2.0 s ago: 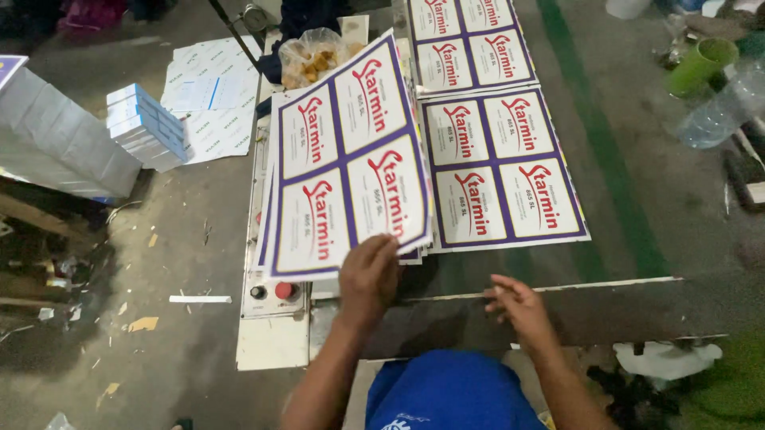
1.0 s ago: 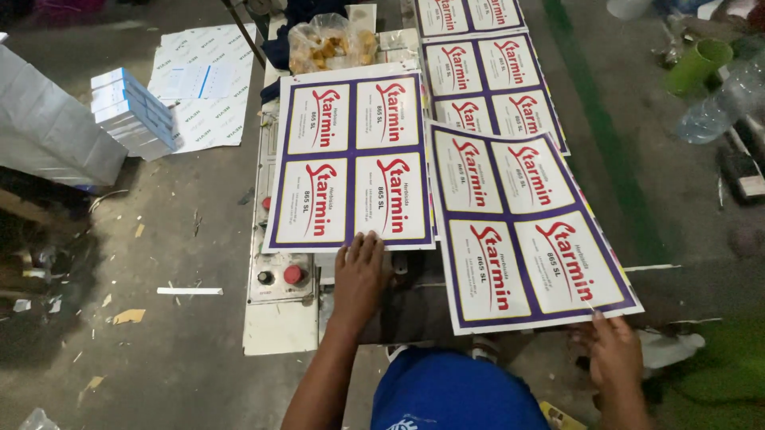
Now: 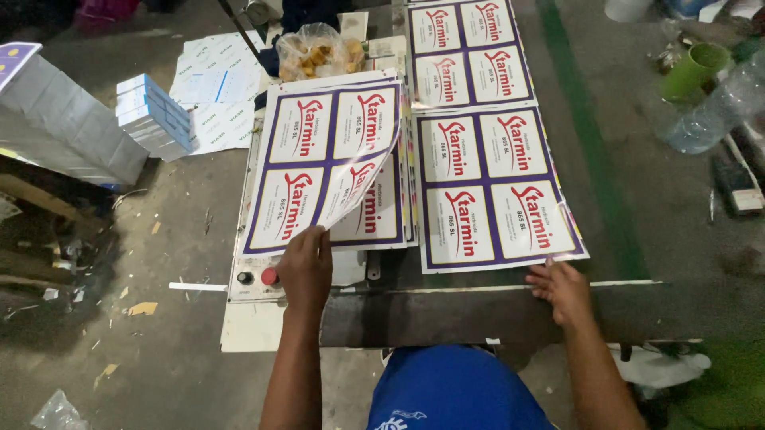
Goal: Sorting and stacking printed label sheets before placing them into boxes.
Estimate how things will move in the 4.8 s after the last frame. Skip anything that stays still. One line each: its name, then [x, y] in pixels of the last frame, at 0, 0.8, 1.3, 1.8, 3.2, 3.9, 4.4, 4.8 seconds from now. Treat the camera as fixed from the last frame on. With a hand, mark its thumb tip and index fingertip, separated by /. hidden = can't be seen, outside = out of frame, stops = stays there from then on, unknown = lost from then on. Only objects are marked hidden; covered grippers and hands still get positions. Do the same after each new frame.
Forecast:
Starmin label sheet: [488, 184] [474, 104] [474, 104] [474, 104] [474, 104] hidden hidden hidden
Starmin label sheet: [326, 162] [426, 197] [499, 218] [498, 218] [463, 72] stops
Starmin label sheet: [380, 215] [380, 215] [380, 215] [333, 151] [452, 200] [503, 217] [488, 191] [471, 134]
Starmin label sheet: hidden hidden hidden hidden [322, 160] [325, 154] [341, 167] [351, 175]
left hand: [327, 236]/[322, 232] [425, 272]/[421, 259] [362, 246]/[355, 236] [363, 234]/[360, 230] [381, 251]/[371, 232] [351, 225]/[348, 226] [374, 247]/[370, 247] [400, 266]/[395, 258]
right hand: [550, 260]/[542, 258] [506, 284]/[501, 277] [577, 312]/[572, 307] [568, 318]/[564, 312] [551, 289]/[546, 284] [585, 320]/[582, 318] [557, 292]/[553, 289] [546, 288]/[546, 278]

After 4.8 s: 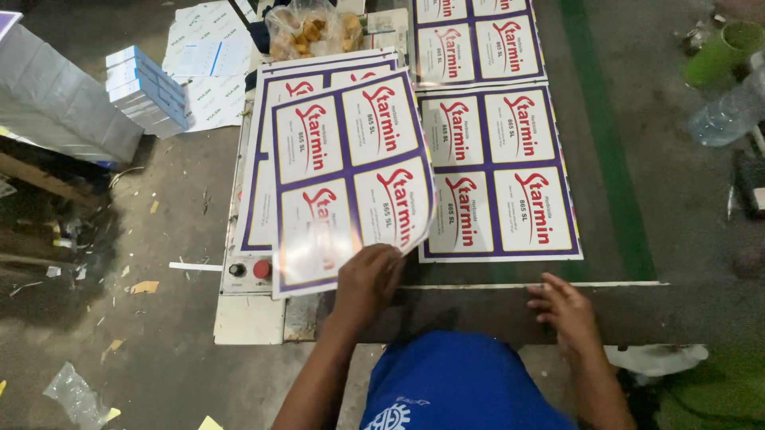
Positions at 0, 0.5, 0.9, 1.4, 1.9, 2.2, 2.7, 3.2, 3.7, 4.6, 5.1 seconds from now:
Starmin label sheet: [349, 174] [396, 198] [468, 205] [510, 220] [495, 200] [471, 26] stops
Starmin label sheet: hidden [313, 141] [313, 141] [336, 146] [342, 156] [337, 160] [373, 198] [464, 203] [506, 224] [482, 81] [482, 81]
Starmin label sheet: hidden hidden hidden hidden hidden hidden [330, 155] [330, 155] [330, 155] [332, 161] [401, 188]
left hand: [400, 264]/[396, 256] [456, 290]/[452, 271] [377, 254]/[362, 222] [354, 222]/[351, 219] [380, 243]/[375, 242] [370, 242]/[368, 237] [474, 295]/[470, 278] [392, 272]/[381, 237] [372, 255]/[365, 233] [367, 249]/[364, 240] [469, 296]/[462, 281]
right hand: [551, 285]/[551, 274] [488, 279]/[482, 276] [562, 292]/[556, 289] [597, 315]/[592, 309] [566, 292]/[563, 288] [561, 272]/[554, 270] [488, 275]/[481, 275] [568, 287]/[564, 284] [602, 313]/[598, 307] [566, 284]/[566, 275] [477, 275]/[471, 269]

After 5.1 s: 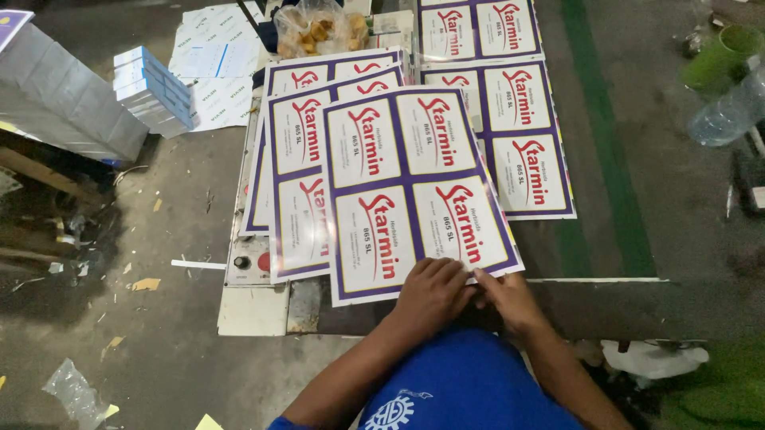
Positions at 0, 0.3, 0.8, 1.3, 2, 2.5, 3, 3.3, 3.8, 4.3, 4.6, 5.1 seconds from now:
Starmin label sheet: [406, 182] [466, 190] [524, 217] [526, 217] [509, 184] [489, 131] outside outside outside outside outside hidden
Starmin label sheet: [304, 177] [343, 164] [342, 155] [346, 158] [340, 162] [339, 164] [372, 152] [419, 168] [520, 204] [504, 173] [495, 141] [412, 155]
Starmin label sheet: hidden hidden hidden [412, 225] [412, 225] [412, 225] [412, 225] [412, 225] [362, 151] [358, 137] [354, 143] [297, 191]
left hand: [472, 290]/[465, 275] [404, 264]/[399, 248] [356, 231]/[352, 228] [365, 238]/[362, 235] [357, 241]/[355, 238] [353, 239]/[350, 231] [414, 249]/[415, 235] [449, 273]/[445, 253] [377, 252]/[377, 233] [384, 239]/[376, 222] [316, 246]/[305, 236] [233, 347]/[219, 350]
right hand: [479, 271]/[473, 266] [544, 279]/[540, 275] [592, 314]/[594, 306] [578, 322]/[577, 316] [565, 270]/[565, 264] [537, 194]/[536, 192] [483, 244]/[475, 232] [489, 251]/[485, 246] [586, 293]/[586, 285] [546, 253]/[545, 250] [542, 213]/[538, 212] [475, 239]/[467, 235]

